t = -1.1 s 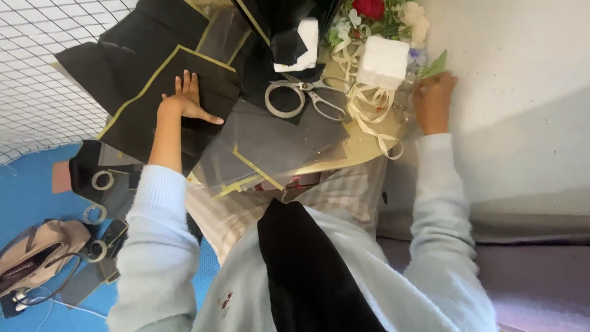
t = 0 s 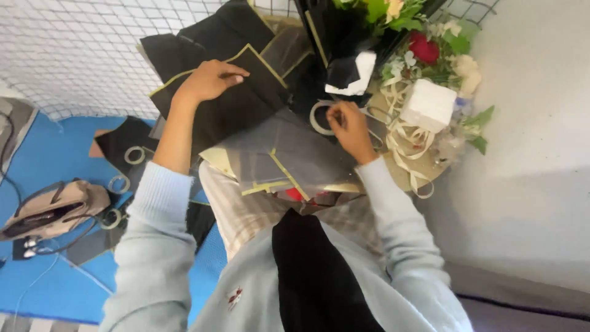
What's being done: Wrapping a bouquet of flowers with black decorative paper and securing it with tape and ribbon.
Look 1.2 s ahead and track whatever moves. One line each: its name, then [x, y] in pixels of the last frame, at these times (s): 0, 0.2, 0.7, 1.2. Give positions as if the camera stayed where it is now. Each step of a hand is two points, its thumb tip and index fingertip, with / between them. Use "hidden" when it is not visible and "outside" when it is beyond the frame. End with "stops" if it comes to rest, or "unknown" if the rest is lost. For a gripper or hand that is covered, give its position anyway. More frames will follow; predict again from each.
black wrapping paper sheet with gold border: [223, 101] [223, 101] [208, 101] [231, 81]
left hand: [238, 81]/[245, 75] [267, 115]/[250, 81] [273, 102]/[260, 89] [225, 49]/[232, 52]
right hand: [331, 119]/[330, 114] [309, 100]/[299, 91] [278, 89]/[263, 83] [265, 100]/[261, 78]

